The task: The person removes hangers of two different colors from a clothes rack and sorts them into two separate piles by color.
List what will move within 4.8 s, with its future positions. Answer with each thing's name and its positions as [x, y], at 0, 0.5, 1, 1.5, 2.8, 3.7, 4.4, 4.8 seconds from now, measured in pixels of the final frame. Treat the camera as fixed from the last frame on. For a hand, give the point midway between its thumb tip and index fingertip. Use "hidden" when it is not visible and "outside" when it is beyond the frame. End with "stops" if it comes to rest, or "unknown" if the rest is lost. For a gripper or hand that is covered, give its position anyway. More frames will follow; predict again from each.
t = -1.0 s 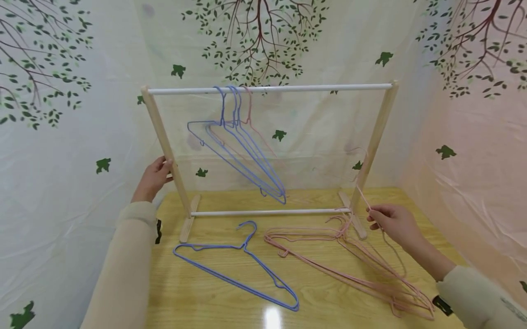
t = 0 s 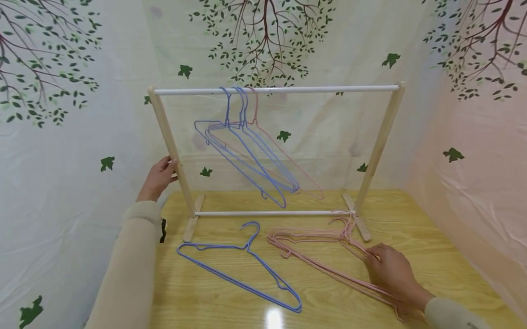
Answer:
pink wire hanger: [262, 152] [262, 152] [262, 152] [262, 152] [292, 137] [349, 190] [353, 246] [348, 260]
right hand: [367, 255] [364, 235] [319, 168] [287, 164] [324, 155] [387, 213] [402, 259] [394, 272]

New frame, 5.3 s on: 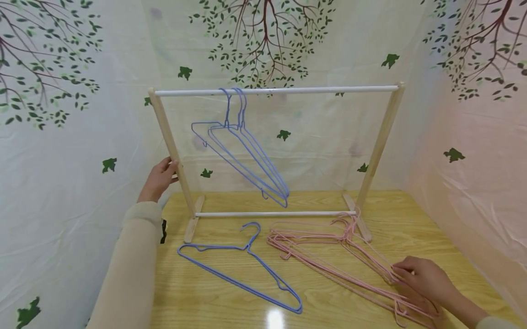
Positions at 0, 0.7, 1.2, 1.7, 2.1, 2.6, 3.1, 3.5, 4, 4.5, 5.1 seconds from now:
light blue wire hanger: [250, 155] [250, 155] [250, 155] [250, 155] [250, 155] [250, 156] [262, 142] [290, 144] [315, 176] [312, 219] [278, 261]
right hand: [392, 271] [389, 249] [356, 211] [298, 172] [265, 156] [260, 158] [279, 147] [310, 149] [341, 185] [335, 228] [303, 257]

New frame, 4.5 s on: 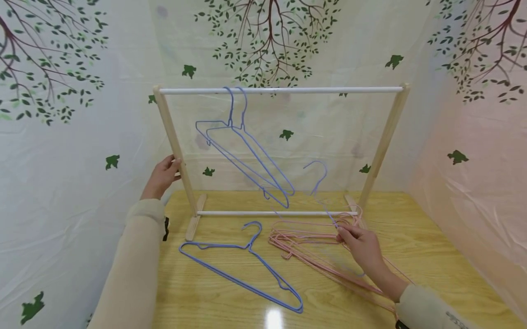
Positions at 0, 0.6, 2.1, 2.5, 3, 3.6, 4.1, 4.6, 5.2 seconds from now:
light blue wire hanger: [315, 219] [280, 260] [239, 275] stops
blue wire hanger: [249, 154] [249, 154] [249, 154] [249, 154] [249, 154] [249, 154] [248, 154] [261, 143] [291, 147]
right hand: [338, 228] [305, 256] [272, 263] [273, 254] [278, 198] [272, 150] [266, 152] [281, 142] [316, 153]

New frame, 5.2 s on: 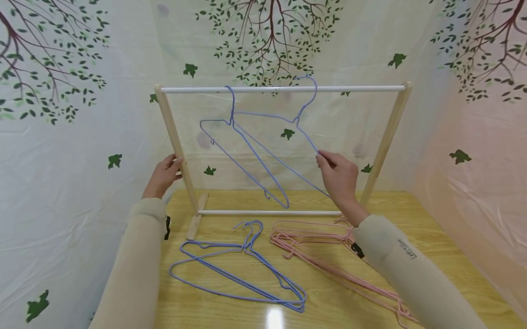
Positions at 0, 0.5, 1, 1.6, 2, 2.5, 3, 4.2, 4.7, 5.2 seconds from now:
blue wire hanger: [292, 146] [312, 171] [337, 169] [281, 233] [249, 264] [241, 275] stops
right hand: [318, 153] [341, 178] [372, 189] [321, 244] [286, 273] [271, 271] [270, 253] [259, 159] [268, 153] [283, 163]

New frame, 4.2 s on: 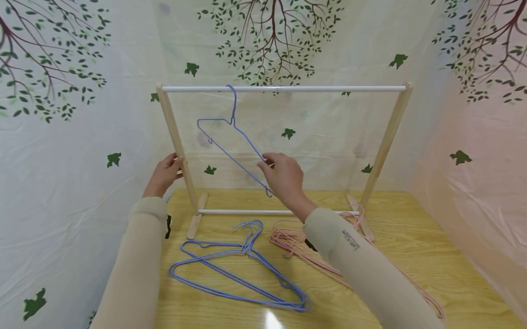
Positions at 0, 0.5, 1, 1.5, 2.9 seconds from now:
blue wire hanger: [240, 154] [245, 145] [249, 150] [262, 201] [237, 267]
right hand: [260, 158] [269, 152] [284, 163] [302, 212] [277, 260]

